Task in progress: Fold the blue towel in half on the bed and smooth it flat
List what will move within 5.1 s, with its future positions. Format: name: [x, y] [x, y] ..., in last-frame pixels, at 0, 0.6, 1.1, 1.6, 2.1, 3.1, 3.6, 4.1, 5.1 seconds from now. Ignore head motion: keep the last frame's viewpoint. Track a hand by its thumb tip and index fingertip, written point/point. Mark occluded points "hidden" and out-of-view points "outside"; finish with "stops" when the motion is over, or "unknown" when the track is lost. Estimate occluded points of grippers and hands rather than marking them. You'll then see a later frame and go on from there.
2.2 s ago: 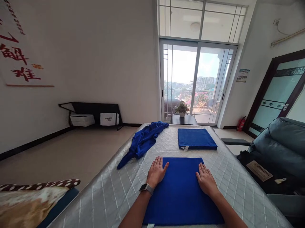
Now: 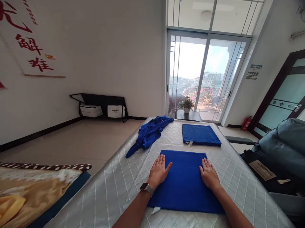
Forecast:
left hand: [171, 164]/[164, 156] [170, 165]/[163, 156] [192, 182]/[187, 168] [205, 175]/[201, 165] [170, 177]/[165, 165] unknown
right hand: [201, 168]/[203, 160] [201, 180]/[205, 171] [202, 180]/[204, 171] [203, 182]/[204, 171] [202, 180]/[204, 171] [205, 192]/[207, 180] stops

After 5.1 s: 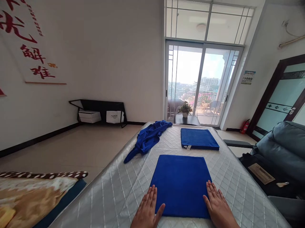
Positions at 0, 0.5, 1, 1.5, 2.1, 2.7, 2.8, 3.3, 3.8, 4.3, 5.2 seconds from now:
left hand: [161, 207]/[157, 187] [161, 206]/[156, 187] [207, 188]/[201, 174] [172, 169]/[166, 161] [167, 168]/[161, 160] [167, 168]/[161, 160] [167, 168]/[160, 160] [169, 166]/[161, 160] [204, 166]/[201, 159] [176, 161]/[171, 155] [171, 161]/[164, 155]
right hand: [205, 197]/[206, 185] [199, 175]/[202, 166] [201, 178]/[199, 169] [199, 176]/[202, 167] [199, 175]/[202, 167] [197, 164]/[200, 158] [197, 164]/[199, 158] [198, 164]/[200, 157] [199, 167]/[198, 159] unknown

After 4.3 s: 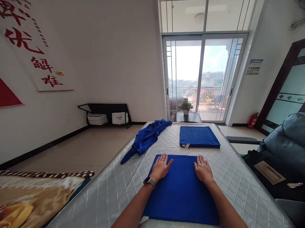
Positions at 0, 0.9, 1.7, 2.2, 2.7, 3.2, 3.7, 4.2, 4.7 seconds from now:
left hand: [172, 161]/[168, 155] [167, 161]/[161, 155] [166, 162]/[161, 155] [165, 162]/[162, 155] [191, 171]/[190, 161] [183, 172]/[180, 162] [165, 167]/[159, 159] stops

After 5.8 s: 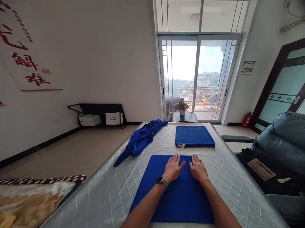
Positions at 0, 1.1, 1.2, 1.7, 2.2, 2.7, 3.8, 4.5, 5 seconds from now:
left hand: [184, 164]/[180, 156] [162, 161]/[157, 154] [162, 161]/[157, 155] [162, 161]/[158, 155] [179, 171]/[177, 160] [175, 175]/[172, 164] [157, 176]/[153, 165] [192, 195]/[191, 178] [163, 189]/[161, 174]
right hand: [190, 163]/[192, 156] [190, 163]/[193, 156] [191, 163]/[193, 156] [191, 175]/[195, 166] [192, 175]/[195, 166] [192, 175]/[196, 166] [191, 188]/[196, 176] [192, 191]/[196, 179] [191, 191]/[196, 178]

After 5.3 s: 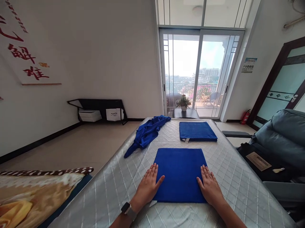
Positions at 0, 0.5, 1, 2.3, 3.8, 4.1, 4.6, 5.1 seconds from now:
left hand: [163, 178]/[158, 166] [163, 178]/[158, 166] [188, 196]/[187, 175] [159, 199]/[152, 185] [170, 167]/[167, 157] [166, 165]/[161, 156] stops
right hand: [197, 178]/[201, 168] [199, 188]/[202, 175] [198, 191]/[202, 178] [200, 190]/[203, 178] [197, 169]/[200, 160] [197, 169]/[200, 160] [196, 159]/[197, 152] [195, 156]/[197, 150]

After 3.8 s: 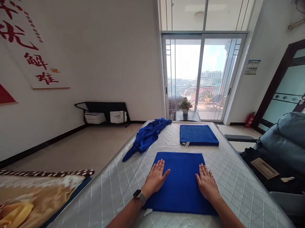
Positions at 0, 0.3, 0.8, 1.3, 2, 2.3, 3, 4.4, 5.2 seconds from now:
left hand: [169, 172]/[165, 161] [164, 170]/[160, 160] [164, 170]/[159, 160] [163, 170]/[159, 161] [183, 165]/[178, 157] [196, 165]/[194, 157] [168, 158]/[163, 152] [168, 156]/[162, 150] [179, 165]/[174, 157]
right hand: [197, 176]/[200, 166] [197, 175]/[200, 166] [195, 164]/[198, 157] [195, 161]/[198, 155] [195, 161]/[198, 155] [195, 162]/[198, 155] [195, 162]/[198, 155] [196, 170]/[199, 162] [196, 170]/[199, 162]

